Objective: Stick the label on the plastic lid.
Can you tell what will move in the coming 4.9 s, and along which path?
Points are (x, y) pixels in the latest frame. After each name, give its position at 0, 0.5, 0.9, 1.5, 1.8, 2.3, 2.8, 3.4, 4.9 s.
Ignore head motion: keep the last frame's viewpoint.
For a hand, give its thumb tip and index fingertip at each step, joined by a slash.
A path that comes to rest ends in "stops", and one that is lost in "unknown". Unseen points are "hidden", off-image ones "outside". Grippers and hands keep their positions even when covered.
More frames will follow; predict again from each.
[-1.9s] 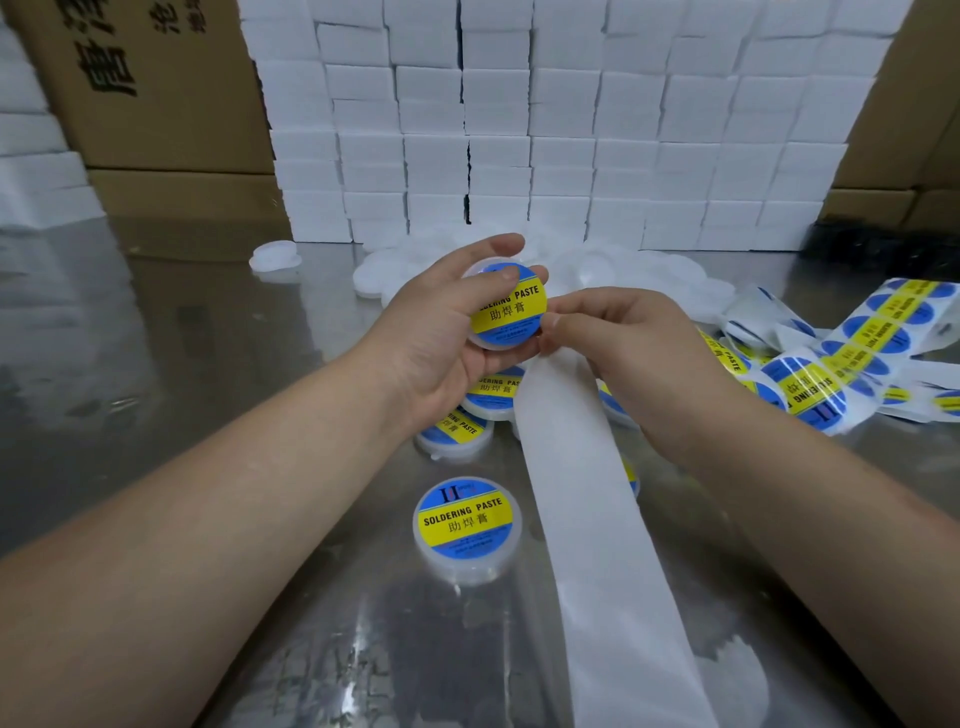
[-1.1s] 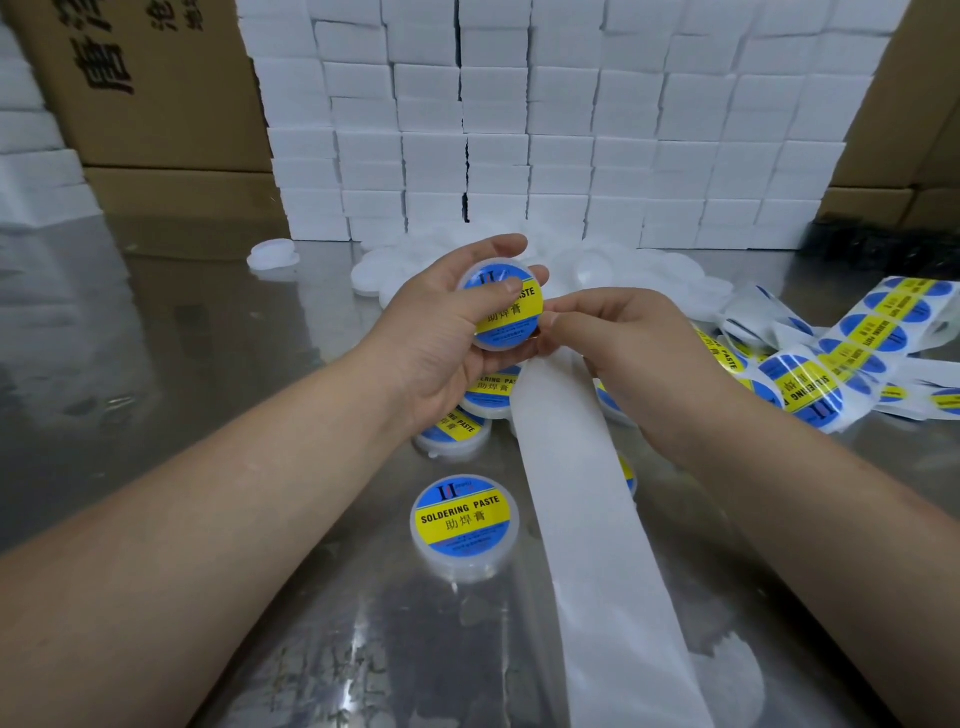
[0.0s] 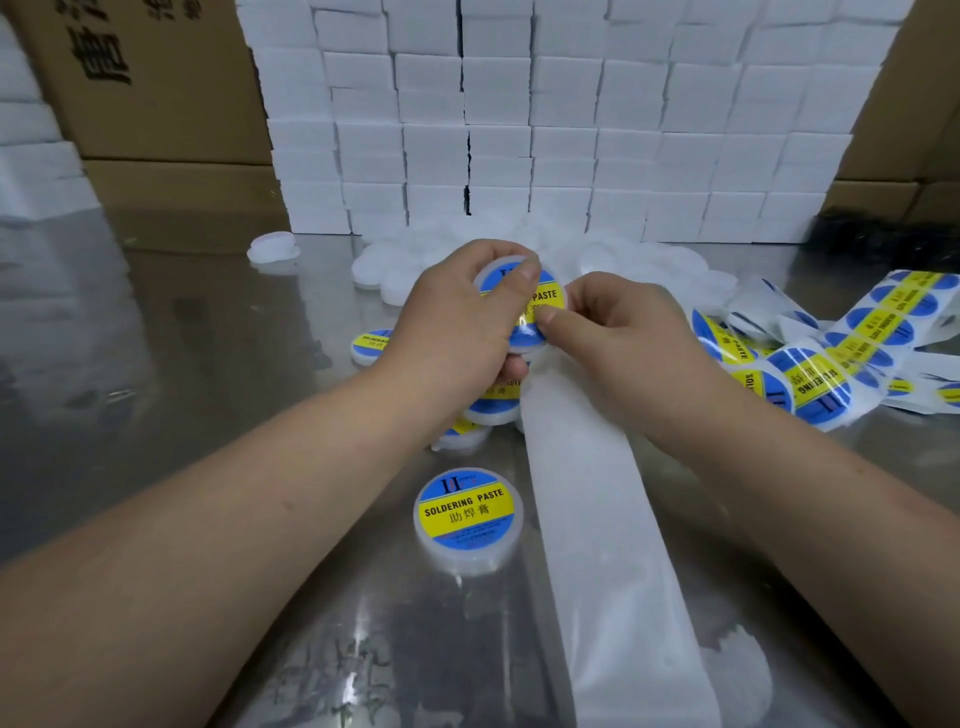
white plastic lid: (522, 302) (530, 319) (497, 313) (469, 386) stops
long label backing strip: (597, 510) (600, 503) (600, 494) (599, 455) (589, 449) (556, 440) (492, 421) (438, 373) hidden
left hand: (532, 246)/(546, 255) (545, 251)/(553, 286) (484, 238)/(481, 290) (489, 270)/(499, 293) (528, 246)/(555, 280) (505, 214)/(535, 229) (528, 234)/(523, 246) (453, 214)/(473, 198) (630, 326)/(634, 357)
right hand: (531, 305)/(547, 330) (544, 268)/(566, 338) (569, 266)/(555, 325) (596, 281)/(586, 216) (577, 275)/(596, 225) (542, 306)/(564, 254) (519, 326)/(523, 337) (619, 246)/(595, 284) unknown

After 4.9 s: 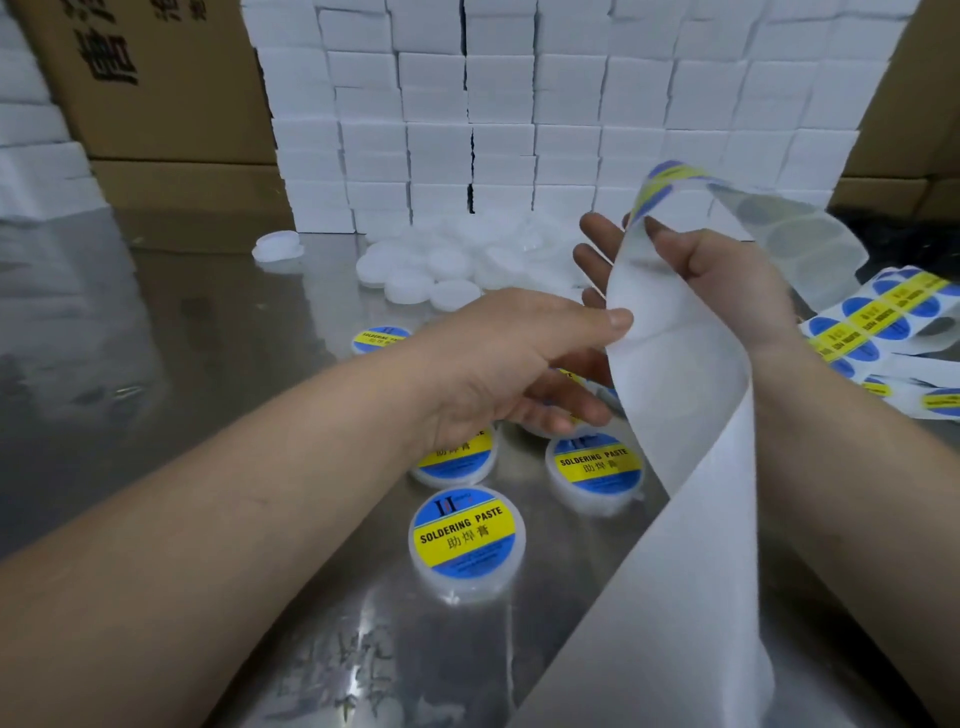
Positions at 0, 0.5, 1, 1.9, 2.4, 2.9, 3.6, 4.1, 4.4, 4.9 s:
white plastic lid: hidden hidden hidden hidden hidden hidden (520, 277) (510, 293) (509, 293) (509, 302)
long label backing strip: hidden hidden (567, 414) (652, 420) (629, 418) (614, 415) (600, 420) (645, 457) (652, 461) (658, 469)
round blue and yellow label: hidden hidden (560, 360) (628, 257) (613, 264) (597, 272) (587, 261) (565, 272) (561, 278) (520, 262)
left hand: (632, 322)/(637, 354) (603, 292)/(631, 314) (566, 229)/(566, 262) (440, 244)/(446, 266) (471, 253)/(520, 201) (476, 238)/(479, 248) (540, 258)/(577, 241) (568, 299)/(559, 261) (562, 311)/(549, 270) (554, 289)/(547, 280)

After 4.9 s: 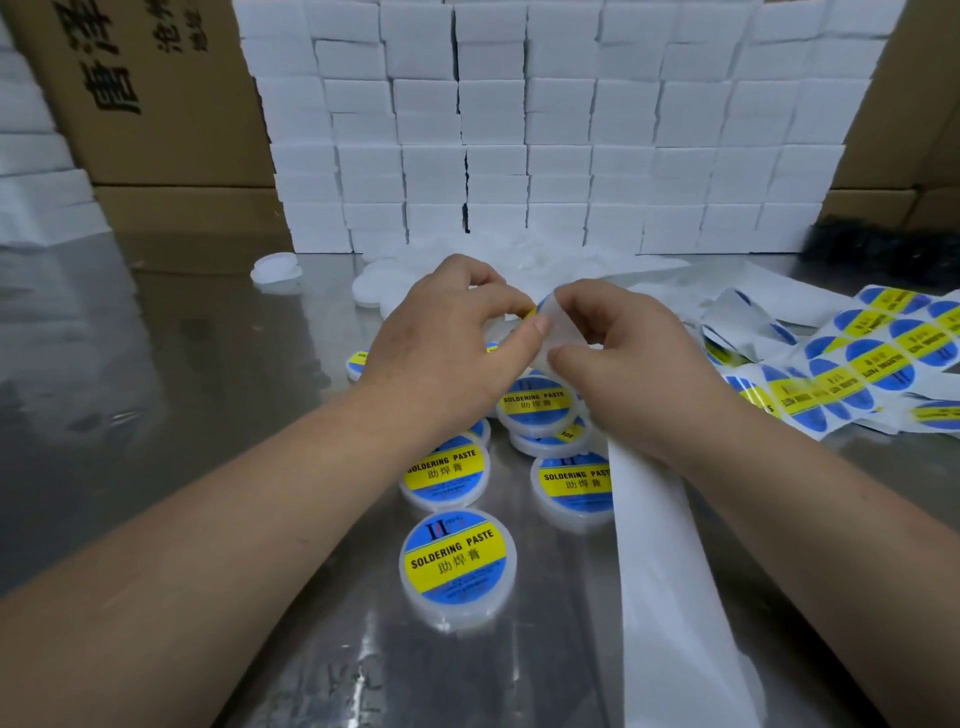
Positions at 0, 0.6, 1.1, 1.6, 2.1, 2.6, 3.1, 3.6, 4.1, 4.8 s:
white plastic lid: (499, 323) (406, 280) (431, 284) (454, 290) (469, 292) (455, 301) (484, 308) (501, 317) (506, 320) (509, 321)
long label backing strip: (650, 488) (625, 449) (639, 457) (650, 460) (654, 458) (659, 467) (632, 468) stops
round blue and yellow label: (509, 284) (463, 267) (503, 272) (548, 299) (545, 297) (539, 297) (502, 316) (509, 318) stops
left hand: (543, 310)/(537, 300) (434, 242)/(444, 265) (476, 245)/(479, 274) (535, 292)/(498, 269) (537, 310)/(496, 264) (450, 249)/(475, 232) (469, 244)/(508, 244) (515, 284)/(530, 251) (529, 302)/(540, 257) (531, 302)/(545, 257)
right hand: (548, 338)/(516, 307) (554, 311)/(566, 336) (591, 319)/(547, 328) (585, 258)/(570, 315) (582, 300)/(581, 332) (571, 294)/(568, 318) (536, 304)/(538, 338) (546, 302)/(552, 344) stops

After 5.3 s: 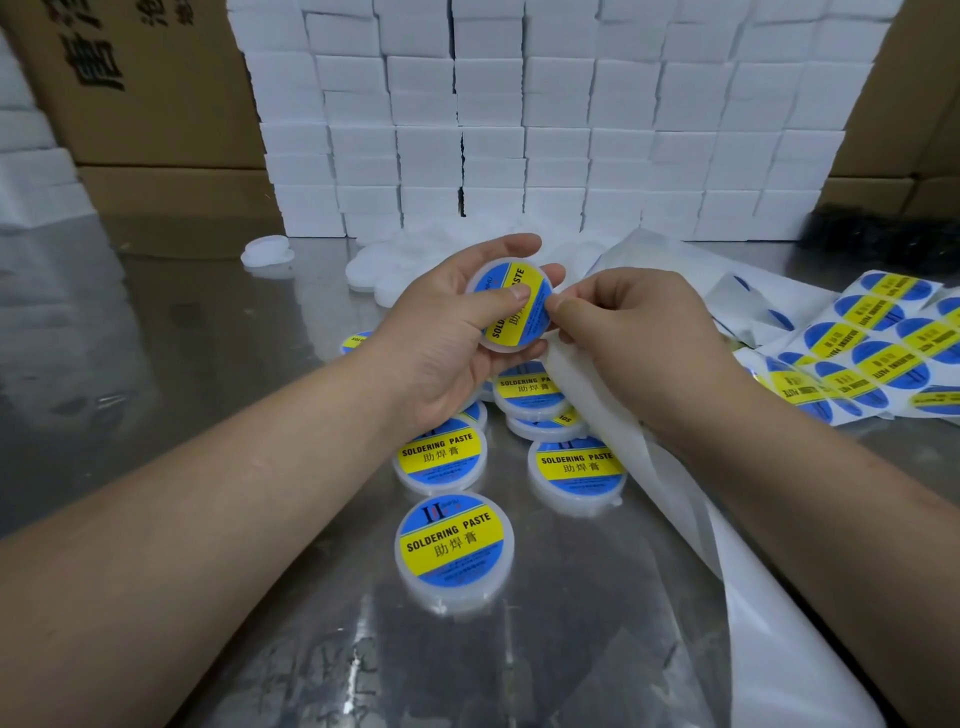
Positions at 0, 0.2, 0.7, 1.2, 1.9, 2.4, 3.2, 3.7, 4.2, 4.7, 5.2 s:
white plastic lid: (509, 305) (510, 304) (514, 305) (506, 317) (529, 400) (526, 435) stops
white plastic lid: hidden hidden hidden hidden hidden hidden hidden hidden (531, 235) (518, 292) (518, 320)
long label backing strip: (645, 458) (645, 459) (658, 461) (656, 464) (652, 452) (644, 436) (667, 434) (662, 450) (669, 450) (667, 451) (660, 465)
round blue and yellow label: (511, 305) (513, 304) (515, 305) (506, 317) (529, 400) (526, 432) stops
round blue and yellow label: hidden hidden hidden hidden hidden hidden (656, 211) (641, 226) (600, 246) (570, 268) (552, 315)
left hand: (532, 285)/(548, 238) (534, 286)/(549, 242) (534, 273)/(543, 245) (530, 259)/(547, 276) (522, 347)/(577, 337) (578, 343)/(579, 242) (475, 238)/(505, 208) (570, 315)/(560, 302) (529, 226)/(518, 240) (553, 284)/(575, 271) (568, 322)/(552, 296)
right hand: (552, 282)/(550, 320) (550, 289)/(550, 325) (559, 273)/(573, 312) (537, 296)/(554, 313) (590, 307)/(602, 270) (568, 309)/(590, 303) (626, 256)/(624, 255) (622, 278)/(599, 251) (593, 273)/(580, 276) (583, 275)/(578, 309) (581, 311)/(563, 320)

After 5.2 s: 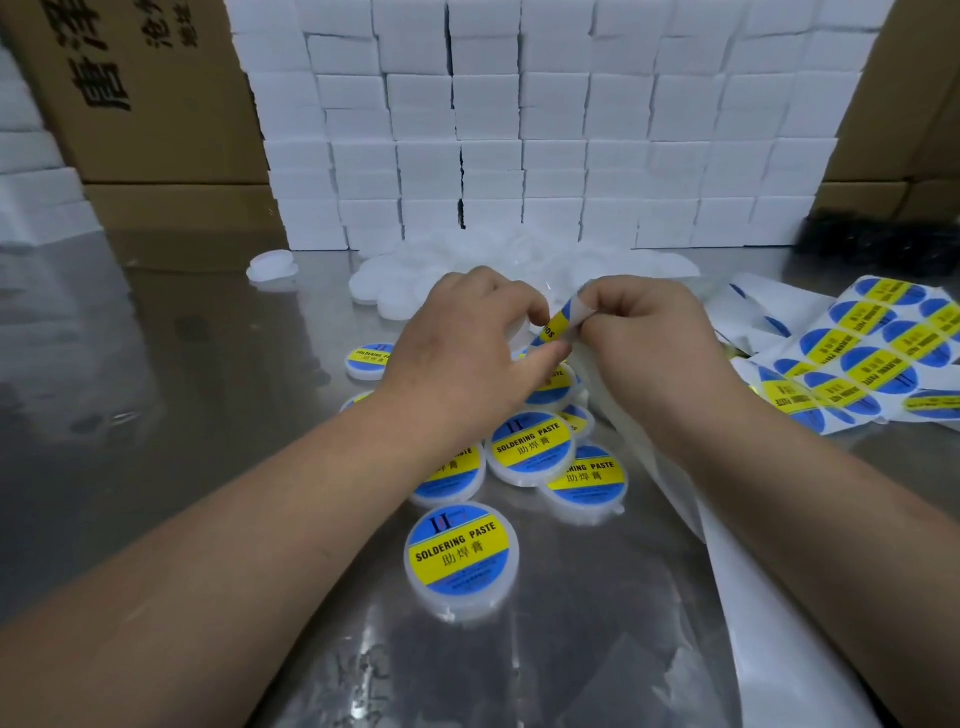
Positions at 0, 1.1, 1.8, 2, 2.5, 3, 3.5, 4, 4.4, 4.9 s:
white plastic lid: (519, 333) (436, 282) (455, 287) (444, 298) (490, 311) (502, 314) (504, 317) (505, 320) (505, 321) (513, 303)
long label backing strip: (660, 473) (648, 467) (649, 470) (651, 466) (620, 459) (625, 460) stops
round blue and yellow label: (552, 329) (524, 265) (562, 280) (560, 274) (505, 316) (508, 316) (509, 318) (509, 320) (509, 321) (515, 305)
left hand: (568, 335)/(551, 309) (493, 249)/(471, 264) (470, 287)/(473, 255) (429, 252)/(447, 241) (479, 245)/(522, 255) (524, 284)/(530, 250) (530, 293)/(537, 251) (530, 296)/(540, 255) (529, 302)/(547, 260) (536, 280)/(546, 221)
right hand: (580, 324)/(562, 334) (590, 301)/(557, 320) (582, 285)/(578, 315) (587, 272)/(586, 303) (526, 307)/(525, 333) (537, 309)/(540, 347) (536, 312)/(535, 347) (537, 315)/(536, 346) (541, 311)/(541, 344) (534, 307)/(578, 354)

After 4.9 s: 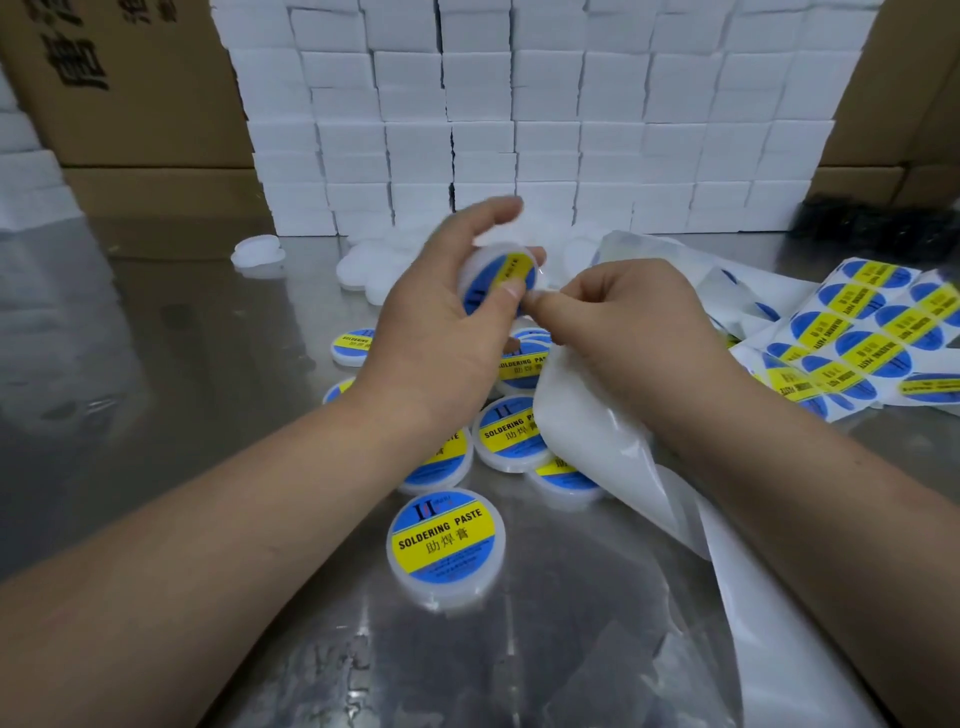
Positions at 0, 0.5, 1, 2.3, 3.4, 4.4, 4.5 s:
white plastic lid: (498, 281) (506, 313) (488, 356) hidden (445, 388) stops
long label backing strip: (615, 450) (632, 459) (639, 449) (564, 405) (641, 433) (643, 445) (643, 448)
round blue and yellow label: (499, 282) (506, 313) (491, 353) hidden (444, 385) stops
left hand: (524, 258)/(532, 193) (512, 246)/(535, 259) (477, 289)/(479, 321) (518, 324)/(579, 270) (443, 241)/(472, 219) (424, 286)/(435, 273) (411, 270)/(425, 257)
right hand: (522, 287)/(567, 336) (514, 280)/(533, 319) (557, 272)/(538, 281) (586, 274)/(590, 271) (603, 290)/(569, 266) (590, 288)/(567, 272) (586, 288)/(565, 274)

